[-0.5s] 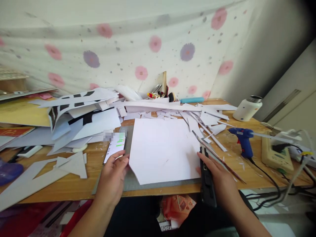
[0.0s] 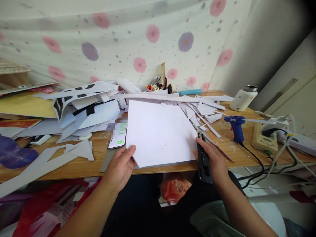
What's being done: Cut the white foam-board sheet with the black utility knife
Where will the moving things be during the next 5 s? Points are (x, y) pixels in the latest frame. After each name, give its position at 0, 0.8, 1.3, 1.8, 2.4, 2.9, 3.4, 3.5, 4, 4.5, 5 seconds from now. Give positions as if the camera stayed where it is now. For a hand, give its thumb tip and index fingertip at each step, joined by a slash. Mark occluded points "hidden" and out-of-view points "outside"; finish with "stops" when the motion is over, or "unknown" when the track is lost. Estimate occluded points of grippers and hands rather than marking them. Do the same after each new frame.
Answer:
white foam-board sheet: (160, 133) (155, 139) (163, 149) (166, 142) (166, 136) (162, 136) stops
black utility knife: (203, 159) (199, 166) (198, 167) (214, 168) (224, 164) (204, 165) (201, 164) (200, 165) (198, 171) (198, 180) (197, 187)
left hand: (136, 144)/(139, 142) (143, 156)/(142, 151) unknown
right hand: (196, 150)/(195, 138) (190, 156)/(191, 142) (191, 168)/(188, 153) (200, 161)/(199, 149) (193, 145)/(196, 142) (184, 146)/(188, 141) (182, 146)/(186, 141) (182, 147)/(186, 141) (181, 151)/(184, 147) (181, 157)/(183, 153) (179, 161)/(183, 157)

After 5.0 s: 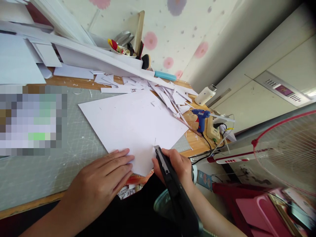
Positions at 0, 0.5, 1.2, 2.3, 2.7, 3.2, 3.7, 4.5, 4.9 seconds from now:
white foam-board sheet: (134, 128) (134, 128) (134, 128) (134, 128) (134, 128) (143, 128) (142, 127) (129, 127) (129, 127)
black utility knife: (177, 191) (174, 199) (169, 215) outside outside (208, 175) (186, 162) (149, 138) (133, 142)
left hand: (129, 172)/(134, 166) (130, 172)/(134, 167) (130, 172)/(133, 168) (129, 172)/(133, 168) (130, 172)/(133, 171) (149, 184)/(150, 168) (123, 173)/(129, 170) (94, 187)/(110, 172) (94, 185)/(110, 171)
right hand: (156, 160)/(160, 156) (153, 166)/(159, 165) (149, 177)/(157, 179) (138, 195)/(149, 197) (141, 218)/(147, 210) (179, 166)/(185, 153) unknown

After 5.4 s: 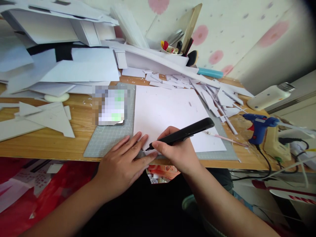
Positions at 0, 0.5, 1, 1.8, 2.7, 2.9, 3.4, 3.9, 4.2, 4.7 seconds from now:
black utility knife: (182, 134) (185, 132) (186, 129) (191, 124) (197, 118) (197, 117) (198, 113) (199, 108) stops
right hand: (153, 143)/(162, 144) (157, 142)/(165, 142) (160, 141)/(168, 139) (169, 135)/(175, 134) (179, 130)/(182, 128) (180, 128)/(183, 126) (185, 125)/(187, 122) (186, 121)/(188, 118) (188, 119)/(188, 116) (188, 117)/(189, 114)

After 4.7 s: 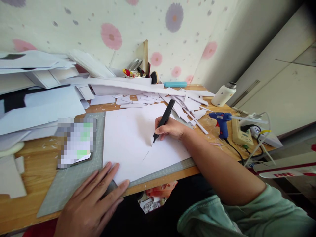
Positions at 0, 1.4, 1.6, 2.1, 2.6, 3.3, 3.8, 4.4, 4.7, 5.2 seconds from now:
black utility knife: (164, 121) (141, 157) (144, 156) (151, 148) (155, 140) (158, 131) (160, 128) (160, 122) (161, 121) (161, 120)
right hand: (155, 133)/(158, 130) (115, 176)/(129, 172) (119, 174)/(132, 170) (128, 168)/(139, 163) (137, 158)/(145, 153) (145, 147)/(151, 142) (149, 142)/(154, 137) (152, 137)/(156, 133) (152, 134)/(156, 130) (152, 134)/(157, 129)

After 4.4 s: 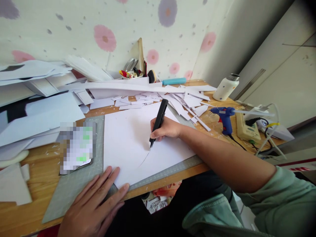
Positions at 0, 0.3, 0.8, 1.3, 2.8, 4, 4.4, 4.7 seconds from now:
black utility knife: (159, 123) (159, 121) (159, 120) (185, 132) (183, 145) (194, 142) (200, 142) (205, 142)
left hand: (117, 202)/(126, 186) (116, 201)/(126, 186) (118, 200)/(127, 186) (124, 197)/(131, 182) (156, 172)/(151, 149) (153, 168)/(151, 148) stops
right hand: (150, 138)/(155, 134) (151, 136)/(155, 131) (150, 135)/(156, 130) (162, 133)/(166, 133) (163, 146)/(174, 151) (177, 147)/(186, 150) (182, 149)/(191, 150) (187, 148)/(196, 150)

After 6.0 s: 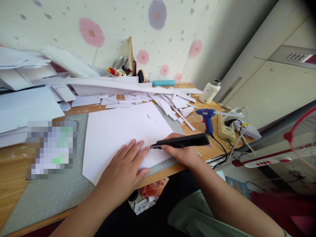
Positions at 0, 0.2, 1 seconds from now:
right hand: (162, 147)/(162, 146) (165, 148)/(166, 147) (168, 147)/(168, 144)

